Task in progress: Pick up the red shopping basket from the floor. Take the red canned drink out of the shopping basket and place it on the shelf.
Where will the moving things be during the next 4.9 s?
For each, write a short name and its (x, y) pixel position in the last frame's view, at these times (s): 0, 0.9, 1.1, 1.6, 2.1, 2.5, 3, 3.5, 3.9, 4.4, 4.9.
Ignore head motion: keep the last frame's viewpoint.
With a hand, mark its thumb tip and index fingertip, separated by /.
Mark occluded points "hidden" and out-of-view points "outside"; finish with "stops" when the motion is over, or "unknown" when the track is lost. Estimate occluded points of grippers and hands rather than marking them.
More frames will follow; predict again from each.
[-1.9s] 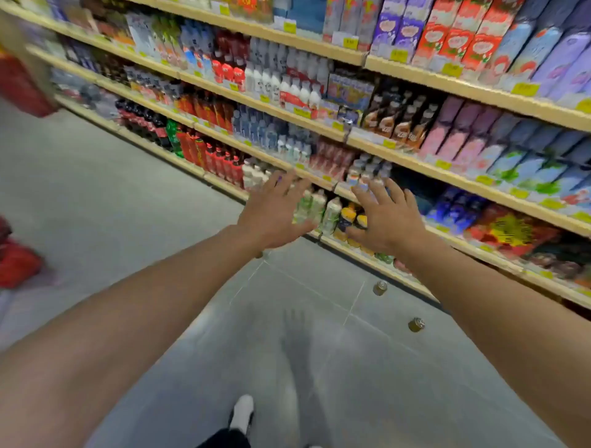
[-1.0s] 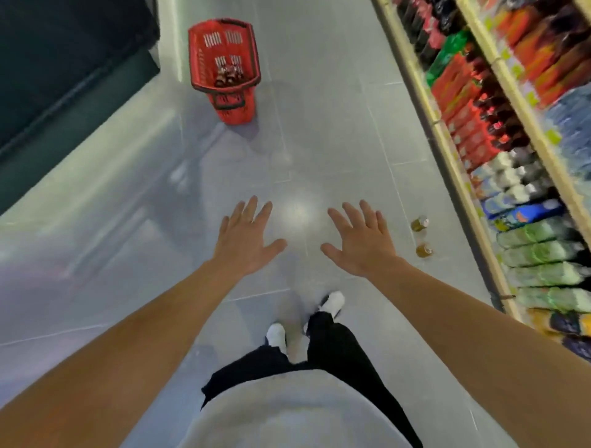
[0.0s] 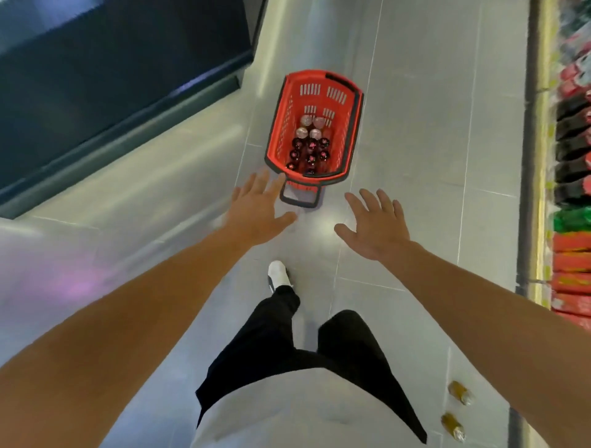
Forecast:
red shopping basket: (314, 132) (314, 132) (316, 133) (317, 137) (322, 139) (340, 131) (374, 177) (378, 322) outside outside outside
left hand: (293, 210)/(280, 170) (298, 107)/(291, 89) (293, 115)/(285, 98) (287, 123)/(286, 100) (293, 115)/(294, 94) (316, 94)/(320, 72) (372, 119)/(399, 101) (415, 284)/(457, 278) outside outside outside
right hand: (338, 223)/(350, 191) (336, 118)/(351, 110) (333, 128)/(350, 119) (344, 135)/(354, 119) (351, 137)/(364, 119) (373, 136)/(394, 119) (399, 200)/(432, 203) (390, 389)/(426, 421) outside outside outside

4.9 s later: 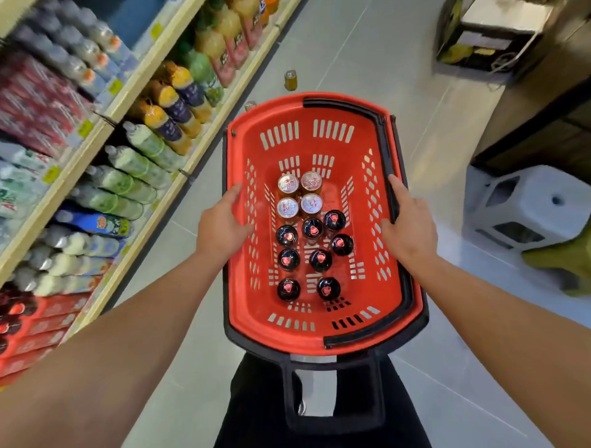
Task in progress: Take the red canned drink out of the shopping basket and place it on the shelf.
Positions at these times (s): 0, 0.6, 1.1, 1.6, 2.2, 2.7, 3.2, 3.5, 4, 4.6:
red shopping basket: (320, 231) (308, 121) (297, 105) (281, 129) (274, 136) (257, 141) (233, 142) (226, 140) stops
left hand: (256, 223)/(239, 180) (251, 105)/(239, 70) (254, 95)/(246, 64) (242, 121)/(240, 96) (234, 130)/(232, 106) (209, 136)/(214, 112) (190, 134)/(192, 113) (194, 135)/(187, 118) (210, 146)/(199, 137) (209, 159)/(196, 152)
right hand: (386, 215)/(395, 173) (361, 98)/(370, 60) (338, 90)/(348, 60) (310, 122)/(319, 99) (292, 139)/(305, 120) (271, 144)/(285, 123) (244, 150)/(259, 131) (238, 154)/(256, 136) (238, 136)/(243, 126) (221, 142)/(212, 131)

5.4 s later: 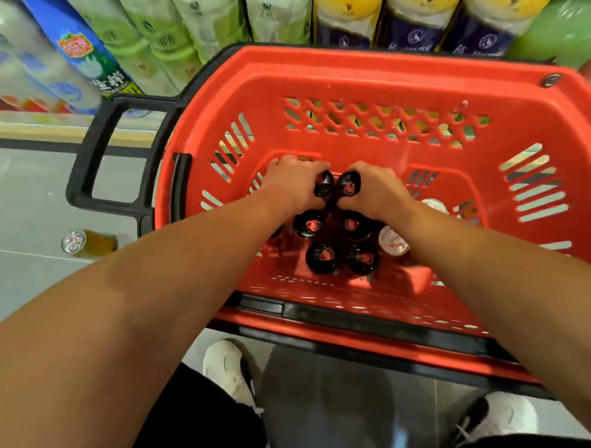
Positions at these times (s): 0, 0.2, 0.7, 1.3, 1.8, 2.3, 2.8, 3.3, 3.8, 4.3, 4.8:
red drink can with black lid: (347, 188) (348, 187) (400, 161) outside hidden hidden hidden hidden hidden hidden hidden
red drink can with black lid: (322, 187) (323, 187) (326, 169) (425, 14) hidden hidden hidden hidden hidden hidden hidden
left hand: (323, 202)/(327, 161) (321, 201)/(328, 159) (333, 175)/(331, 134) outside unknown
right hand: (339, 201)/(352, 177) (343, 200)/(353, 172) (391, 158)/(401, 121) outside unknown

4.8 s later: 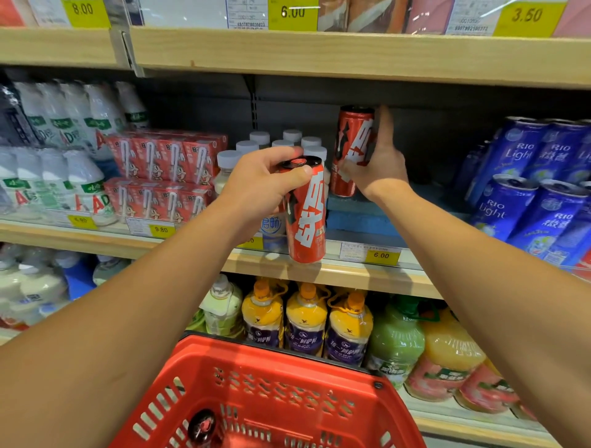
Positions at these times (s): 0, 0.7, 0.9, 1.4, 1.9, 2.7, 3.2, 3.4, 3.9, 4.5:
red drink can with black lid: (352, 151) (387, 127) stops
red drink can with black lid: (306, 210) (411, 190) (417, 176) (422, 166) (416, 165) (404, 159) (395, 159) (397, 159) (395, 159) (402, 157)
left hand: (306, 167)/(300, 147) (412, 151)/(402, 119) (423, 153)/(418, 115) (425, 145)/(431, 116) (432, 146)/(425, 113) (412, 168)/(414, 107) (401, 166)/(401, 107) (406, 167)/(407, 99) (387, 164)/(407, 105) (381, 219)/(375, 167)
right hand: (341, 161)/(383, 110) (450, 192)/(477, 133) (459, 199)/(482, 145) (454, 206)/(473, 167) (461, 207)/(483, 161) (460, 209)/(484, 161) (459, 210)/(483, 163) (458, 210)/(481, 163) (457, 211)/(478, 164) (408, 258)/(423, 206)

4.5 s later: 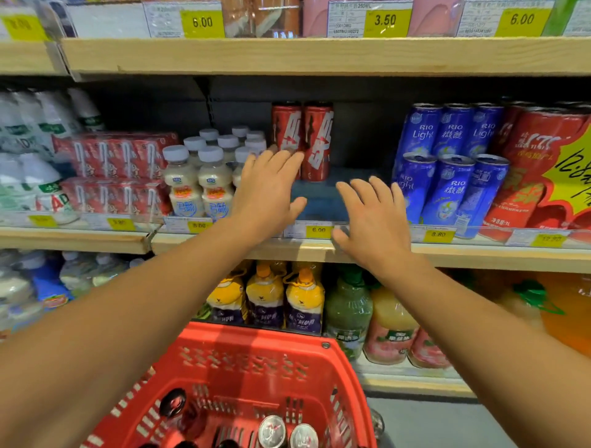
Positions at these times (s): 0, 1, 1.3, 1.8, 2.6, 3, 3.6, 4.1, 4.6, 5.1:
red drink can with black lid: hidden outside outside outside (225, 442) (235, 444) outside (247, 374) (308, 318) (359, 235)
red drink can with black lid: hidden outside outside outside outside outside (168, 419) (162, 365) (214, 350) (264, 261)
left hand: (305, 196)/(297, 152) outside/(200, 390) outside/(192, 403) outside/(192, 410) outside/(204, 433) outside/(202, 442) (171, 424)/(181, 389) (160, 320)/(173, 305) (251, 309)/(242, 277) (294, 227)/(279, 194)
right hand: (334, 230)/(343, 184) outside/(234, 403) outside/(220, 441) outside/(216, 438) outside/(222, 424) outside/(234, 413) outside/(226, 431) (243, 363)/(261, 327) (308, 297)/(320, 269) (360, 207)/(379, 174)

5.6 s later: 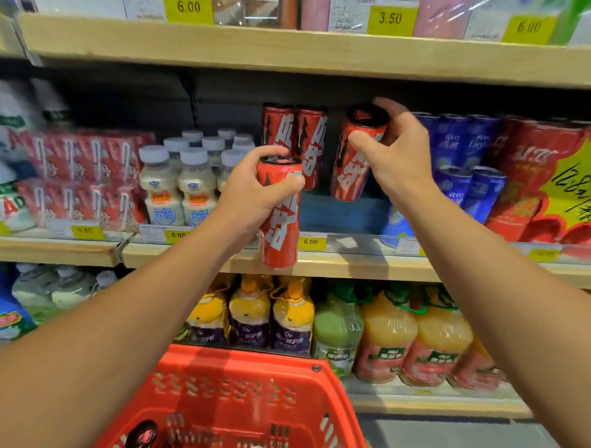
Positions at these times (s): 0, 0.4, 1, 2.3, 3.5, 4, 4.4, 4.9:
red drink can with black lid: (356, 153) (345, 149) (341, 150) (346, 160) stops
red drink can with black lid: (280, 212) (285, 197) (289, 191) (295, 192) (381, 159) (377, 157) stops
left hand: (301, 177)/(287, 149) (302, 160)/(289, 139) (305, 152)/(291, 133) (315, 159)/(297, 131) (399, 145)/(392, 104) (385, 162)/(386, 105) (372, 166)/(388, 103) (376, 165)/(389, 102)
right hand: (351, 134)/(372, 104) (340, 131)/(358, 106) (334, 132)/(370, 104) (339, 154)/(374, 95) (405, 194)/(418, 158) stops

